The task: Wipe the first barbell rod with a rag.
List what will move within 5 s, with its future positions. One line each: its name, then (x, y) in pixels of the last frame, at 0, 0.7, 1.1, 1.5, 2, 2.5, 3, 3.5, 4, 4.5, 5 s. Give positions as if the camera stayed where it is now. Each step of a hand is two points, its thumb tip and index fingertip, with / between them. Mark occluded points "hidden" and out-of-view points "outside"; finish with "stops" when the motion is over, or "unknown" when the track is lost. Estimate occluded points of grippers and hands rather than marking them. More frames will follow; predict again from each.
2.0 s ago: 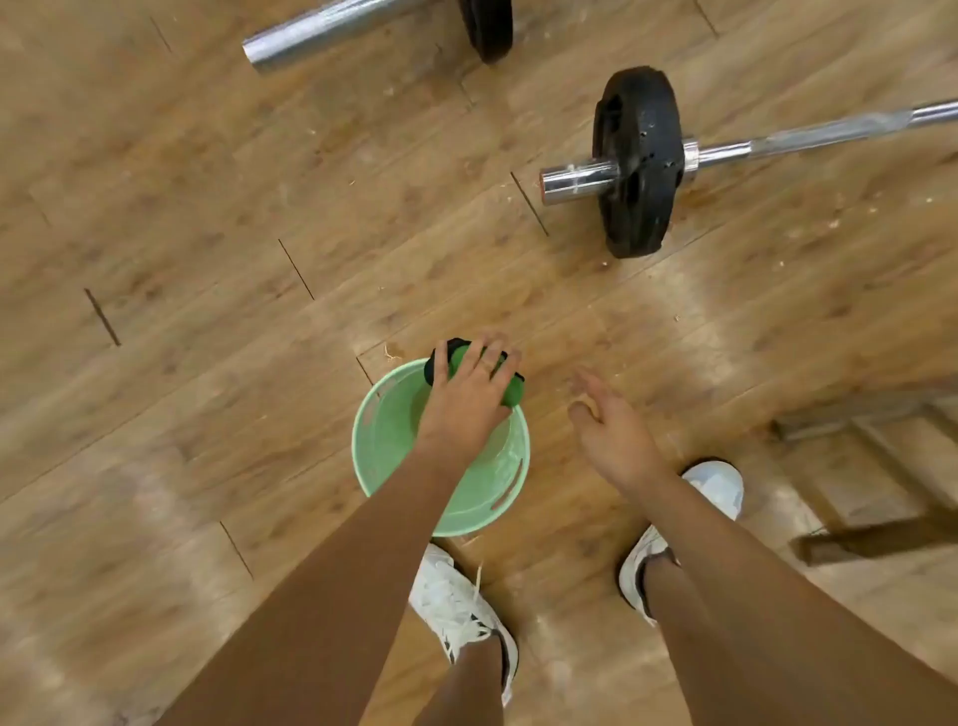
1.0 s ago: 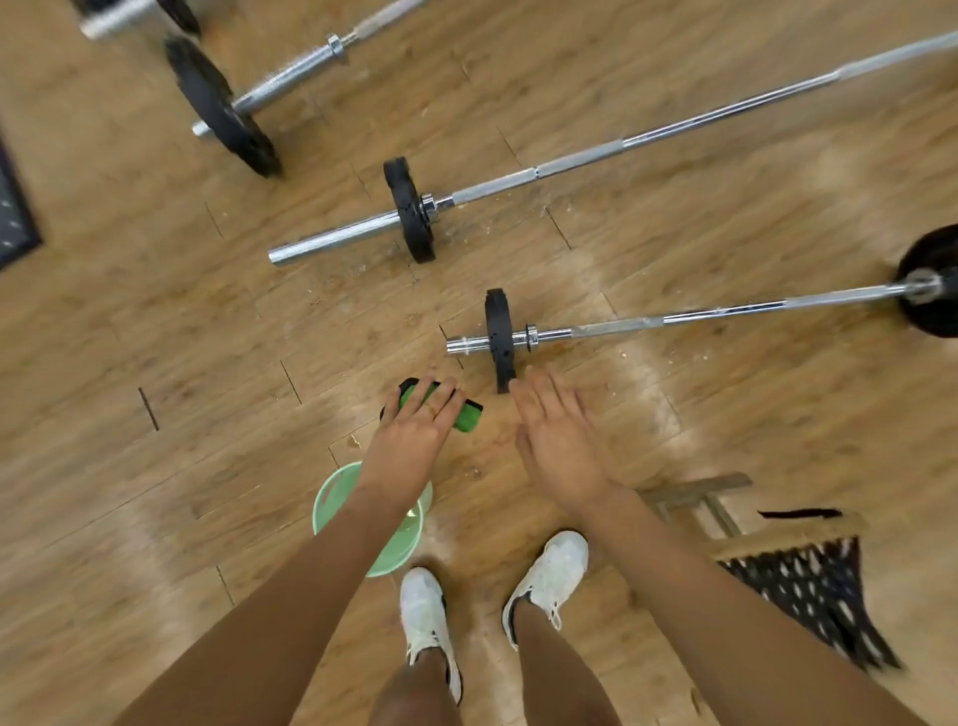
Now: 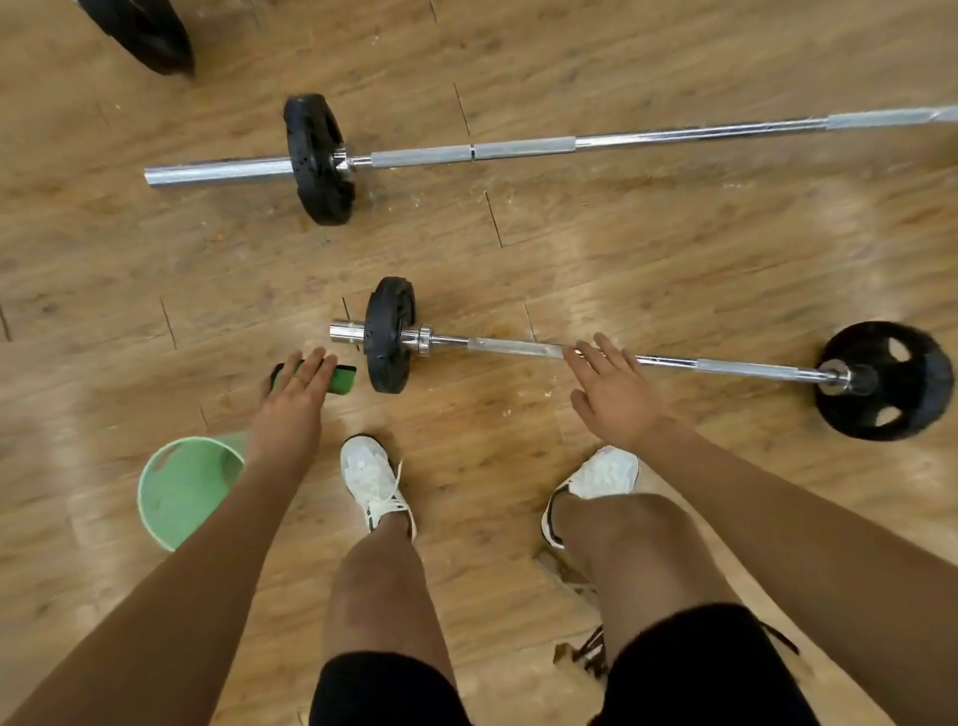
green and black rag: (314, 377) (308, 367) (330, 344) (341, 326) (348, 329) (347, 331) (344, 336) (341, 331) (339, 328) (348, 326) (333, 343)
short chrome barbell with black plates: (629, 358) (629, 358) (629, 358) (572, 343) (565, 327) (567, 328) (556, 328) (553, 327) (554, 327) (554, 332) (554, 342)
left hand: (291, 409)/(323, 361) (285, 395)/(315, 340) (313, 367)/(328, 323) (332, 352)/(347, 311) (344, 340)/(348, 315) (359, 334)/(354, 315) (348, 347)/(352, 321) (359, 330)/(343, 303) (359, 329)/(346, 307) (345, 328)/(348, 309) (351, 349)/(350, 327)
right hand: (579, 390)/(573, 348) (435, 388)/(437, 347) (468, 366)/(467, 335) (472, 355)/(471, 330) (467, 353)/(468, 326) (468, 353)/(468, 324) (417, 348)/(420, 315) (415, 339)/(422, 312) (414, 341)/(421, 314) (415, 348)/(420, 320) (417, 364)/(418, 334)

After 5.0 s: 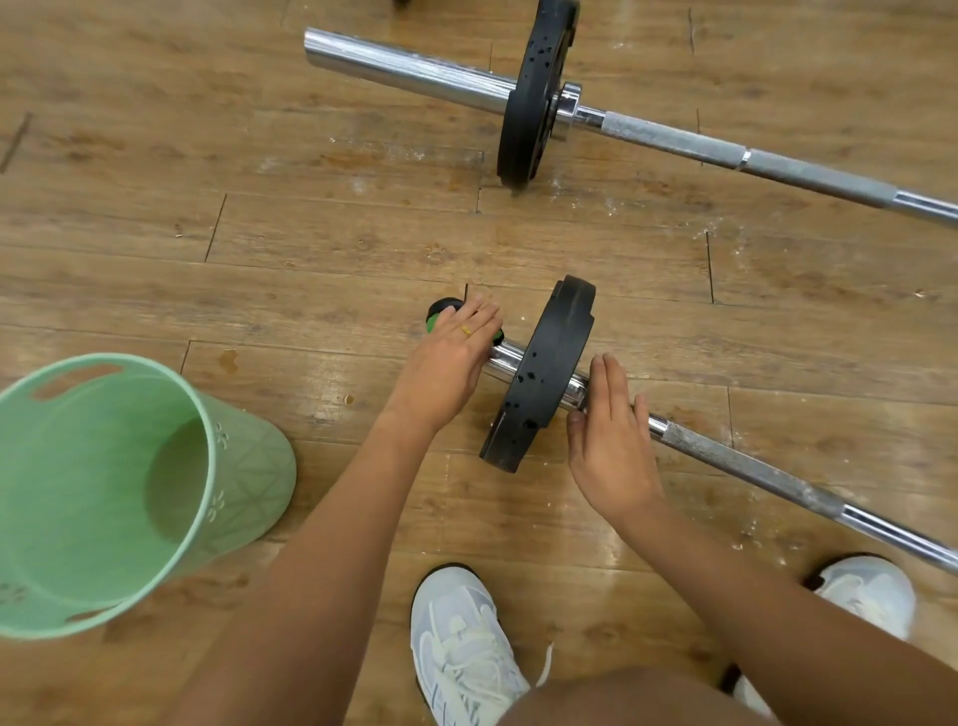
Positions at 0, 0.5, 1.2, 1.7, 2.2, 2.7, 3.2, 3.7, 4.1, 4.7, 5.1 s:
green and black rag: (457, 322) (458, 316) (477, 281) (486, 260) (508, 260) (488, 270) (478, 303) (467, 327) (458, 351) (446, 363) (445, 368)
short chrome barbell with black plates: (748, 469) (747, 459) (761, 429) (769, 408) (774, 405) (765, 420) (751, 443) (749, 466) (745, 496) (739, 519) (733, 526)
left hand: (480, 342)/(495, 308) (470, 349)/(491, 306) (500, 305)/(514, 278) (501, 276)/(520, 241) (527, 292)/(557, 239) (512, 292)/(532, 261) (493, 342)/(532, 291) (481, 373)/(517, 319) (486, 396)/(511, 335) (464, 410)/(499, 353) (458, 415)/(500, 363)
right hand: (582, 408)/(602, 358) (588, 394)/(608, 344) (603, 344)/(623, 306) (615, 320)/(633, 285) (622, 312)/(643, 278) (606, 341)/(629, 307) (590, 380)/(614, 334) (567, 427)/(600, 362) (561, 455)/(591, 392) (572, 426)/(591, 383) (568, 437)/(590, 391)

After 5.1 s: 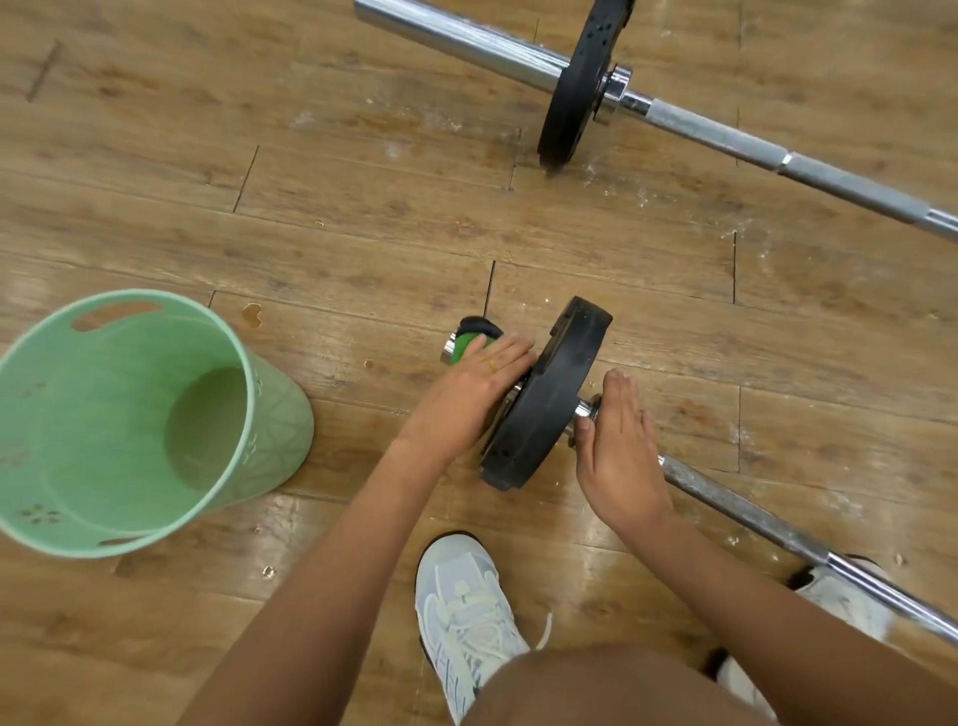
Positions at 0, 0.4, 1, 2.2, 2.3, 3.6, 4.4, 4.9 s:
green and black rag: (474, 338) (484, 326) (497, 308) (529, 246) (522, 238) (651, 324) (655, 327) (628, 352)
short chrome barbell with black plates: (744, 512) (752, 496) (765, 460) (797, 414) (797, 416) (878, 483) (875, 488) (866, 511)
left hand: (482, 386)/(530, 339) (504, 374)/(538, 318) (512, 363)/(550, 296) (531, 277)/(571, 234) (534, 260)/(564, 220) (637, 344)/(691, 305) (660, 335)/(665, 298) (628, 364)/(647, 325)
right hand: (590, 416)/(613, 374) (600, 394)/(621, 359) (616, 358)/(633, 329) (637, 320)/(661, 283) (637, 321)/(661, 283) (751, 430)/(767, 386) (744, 444)/(767, 393) (732, 474)/(764, 417)

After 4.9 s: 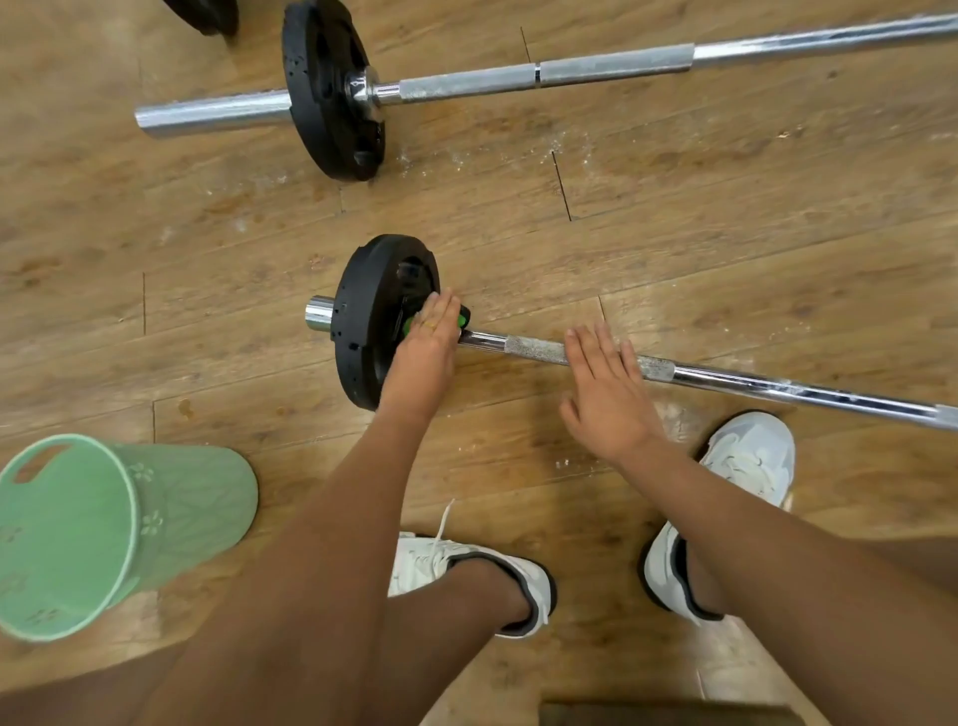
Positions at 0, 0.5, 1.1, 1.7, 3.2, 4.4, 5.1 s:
green and black rag: (440, 320) (431, 357) (422, 394) (432, 352) (452, 268) (437, 318) (456, 393)
short chrome barbell with black plates: (689, 376) (665, 409) (656, 438) (665, 417) (687, 318) (681, 395) (713, 446)
left hand: (444, 330)/(448, 290) (438, 356)/(437, 317) (427, 414)/(422, 360) (434, 364)/(433, 316) (458, 286)/(452, 246) (444, 333)/(445, 296) (463, 420)/(466, 373)
right hand: (565, 389)/(575, 327) (549, 432)/(570, 362) (554, 465)/(565, 396) (551, 444)/(567, 371) (564, 337)/(588, 263) (564, 423)/(574, 347) (599, 451)/(620, 384)

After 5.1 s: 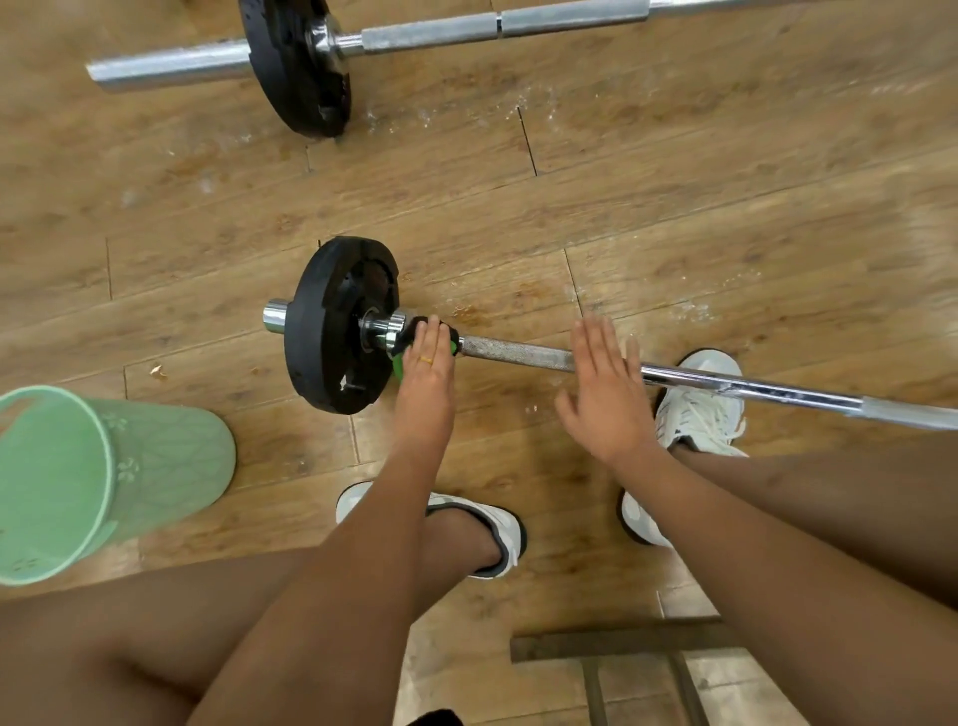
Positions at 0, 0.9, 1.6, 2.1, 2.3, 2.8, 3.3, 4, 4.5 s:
green and black rag: (427, 338) (461, 318) (455, 277) (455, 253) (471, 245) (454, 227) (471, 248) (474, 297) (437, 304)
short chrome barbell with black plates: (666, 376) (679, 353) (660, 311) (662, 283) (656, 270) (654, 256) (654, 272) (652, 327) (642, 342)
left hand: (433, 365)/(435, 319) (462, 347)/(473, 302) (459, 297)/(462, 255) (446, 290)/(464, 239) (474, 277)/(482, 230) (456, 257)/(461, 209) (475, 276)/(480, 231) (480, 320)/(491, 280) (444, 319)/(440, 284)
right hand: (563, 387)/(581, 322) (577, 366)/(611, 299) (551, 340)/(568, 270) (549, 316)/(570, 243) (550, 303)/(572, 230) (552, 287)/(573, 215) (548, 306)/(571, 234) (539, 363)/(564, 291) (535, 384)/(561, 308)

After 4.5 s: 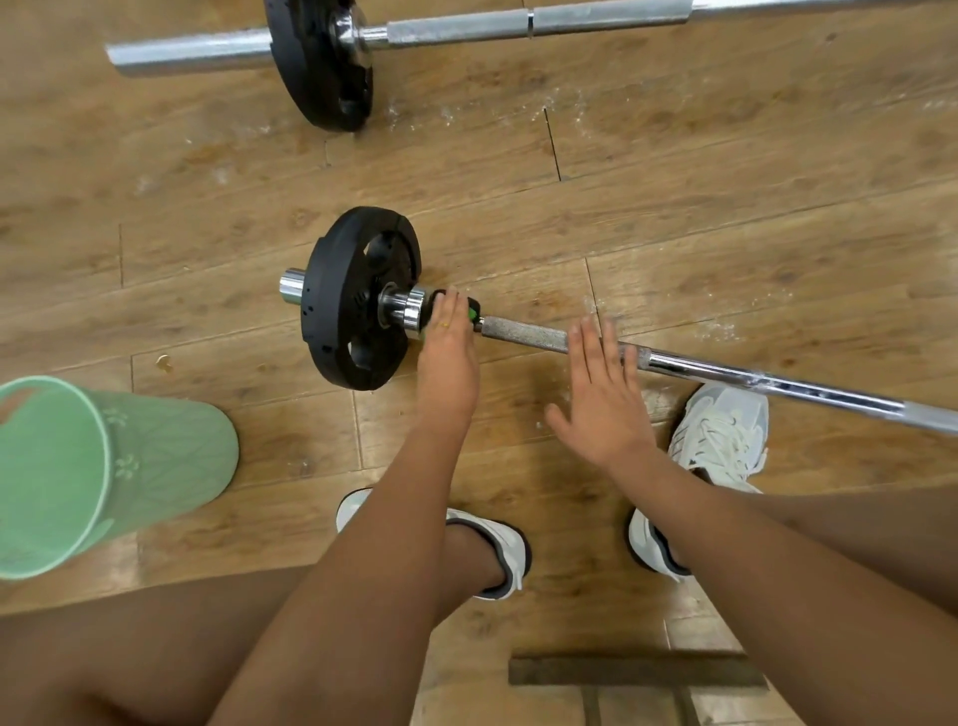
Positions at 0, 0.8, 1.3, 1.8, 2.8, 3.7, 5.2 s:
green and black rag: (452, 311) (461, 352) (441, 367) (455, 377) (507, 353) (530, 313) (535, 290)
short chrome barbell with black plates: (666, 364) (667, 403) (664, 426) (671, 436) (729, 412) (727, 361) (730, 336)
left hand: (458, 327)/(456, 290) (459, 385)/(476, 330) (440, 393)/(449, 339) (457, 397)/(475, 347) (513, 371)/(519, 328) (526, 337)/(550, 290) (533, 322)/(549, 270)
right hand: (549, 401)/(582, 323) (550, 446)/(576, 369) (548, 472)/(572, 395) (556, 478)/(567, 400) (663, 436)/(702, 361) (655, 365)/(709, 309) (687, 321)/(727, 291)

